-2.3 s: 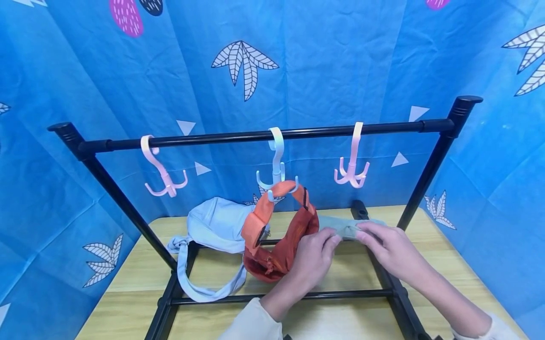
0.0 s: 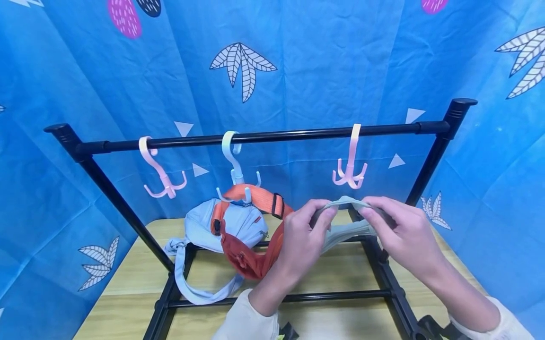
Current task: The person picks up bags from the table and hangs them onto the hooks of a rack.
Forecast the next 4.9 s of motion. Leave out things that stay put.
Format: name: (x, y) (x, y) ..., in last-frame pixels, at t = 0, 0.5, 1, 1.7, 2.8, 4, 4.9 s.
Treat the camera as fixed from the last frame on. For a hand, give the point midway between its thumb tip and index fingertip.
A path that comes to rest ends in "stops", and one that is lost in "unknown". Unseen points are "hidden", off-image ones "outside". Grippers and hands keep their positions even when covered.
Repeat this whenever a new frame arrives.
green corduroy shoulder bag: (349, 232) (348, 259) (365, 255) (365, 251) (362, 245) (365, 254) (366, 260)
left hand: (334, 212) (334, 200) (334, 191) (333, 179) (328, 161) (330, 170) (334, 187)
right hand: (359, 210) (363, 199) (367, 190) (373, 181) (373, 175) (375, 179) (371, 190)

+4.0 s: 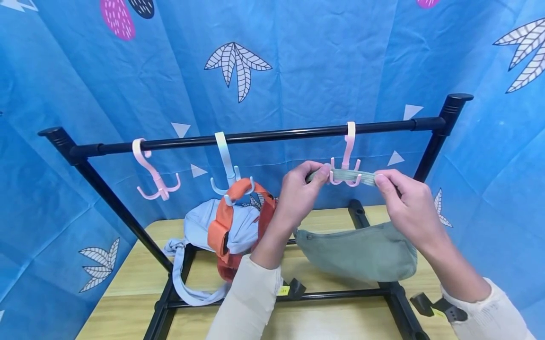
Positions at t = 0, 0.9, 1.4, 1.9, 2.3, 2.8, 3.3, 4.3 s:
left hand: (325, 169) (330, 185) (327, 193) (321, 198) (319, 204) (318, 214) (317, 231) (303, 250)
right hand: (371, 178) (368, 188) (369, 190) (374, 192) (376, 194) (380, 197) (377, 208) (345, 226)

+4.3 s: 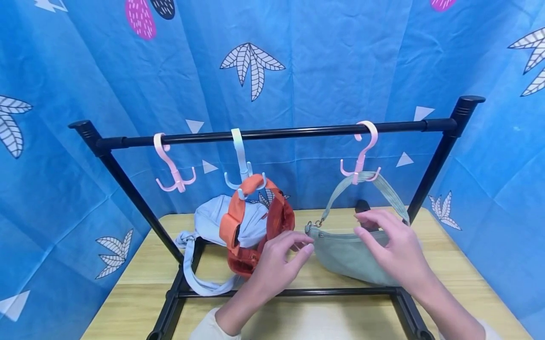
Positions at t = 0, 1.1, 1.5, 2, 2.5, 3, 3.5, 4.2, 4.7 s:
left hand: (311, 245) (289, 262) (281, 268) (270, 274) (255, 280) (240, 282) (225, 280) (217, 288) (213, 293)
right hand: (354, 224) (313, 247) (301, 256) (291, 261) (281, 268) (267, 279) (252, 289) (231, 298) (222, 296)

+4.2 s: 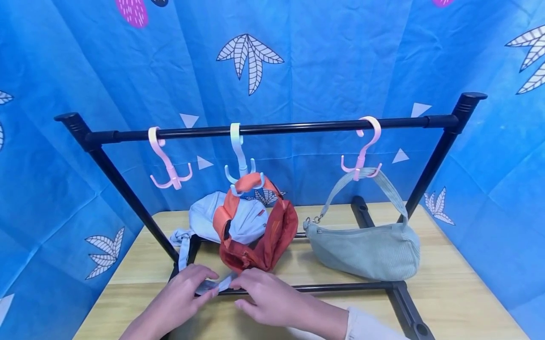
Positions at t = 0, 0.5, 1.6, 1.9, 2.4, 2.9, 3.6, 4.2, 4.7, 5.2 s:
light blue bag with knotted strap: (218, 219) (218, 219) (217, 219) (217, 219) (217, 219) (217, 220) (217, 220) (218, 222) (223, 222) (228, 225)
red bag with orange strap: (266, 242) (266, 242) (266, 242) (266, 242) (266, 242) (273, 229) (271, 225) (276, 223) (289, 223) (292, 225)
left hand: (214, 287) (210, 292) (207, 287) (210, 286) (208, 284) (205, 283) (203, 274) (208, 266) (213, 251) (215, 244)
right hand: (229, 297) (220, 294) (217, 284) (220, 282) (219, 281) (225, 275) (230, 271) (240, 263) (238, 251) (236, 248)

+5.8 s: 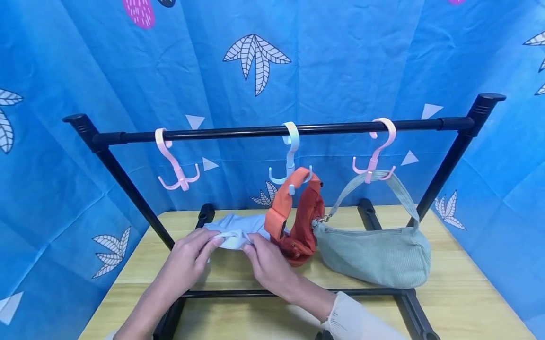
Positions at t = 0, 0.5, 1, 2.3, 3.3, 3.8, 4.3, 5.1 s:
light blue bag with knotted strap: (237, 230) (236, 233) (230, 234) (214, 235) (223, 252) (222, 251) (219, 250) (221, 244)
left hand: (219, 239) (214, 235) (209, 233) (187, 221) (167, 203) (162, 196) (154, 191) (148, 183)
right hand: (238, 247) (237, 241) (231, 237) (221, 224) (214, 206) (215, 201) (213, 196) (207, 187)

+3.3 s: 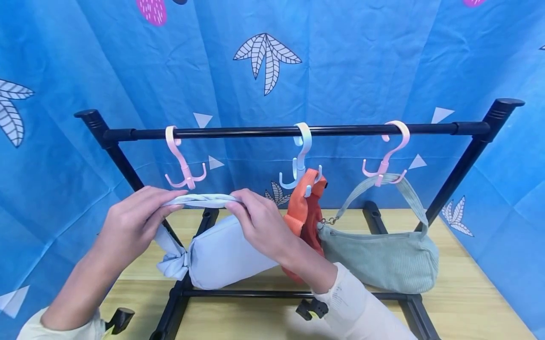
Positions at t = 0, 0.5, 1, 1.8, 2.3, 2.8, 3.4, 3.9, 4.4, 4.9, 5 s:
light blue bag with knotted strap: (230, 252) (230, 251) (226, 250) (228, 244) (223, 241) (222, 237) (224, 237) (226, 241) (230, 243) (229, 250) (229, 251)
left hand: (176, 201) (171, 194) (162, 188) (157, 180) (151, 171) (151, 161) (155, 165) (159, 172) (166, 179) (169, 189) (170, 190)
right hand: (221, 206) (223, 200) (221, 195) (216, 186) (213, 179) (209, 177) (208, 181) (208, 185) (213, 188) (218, 200) (218, 202)

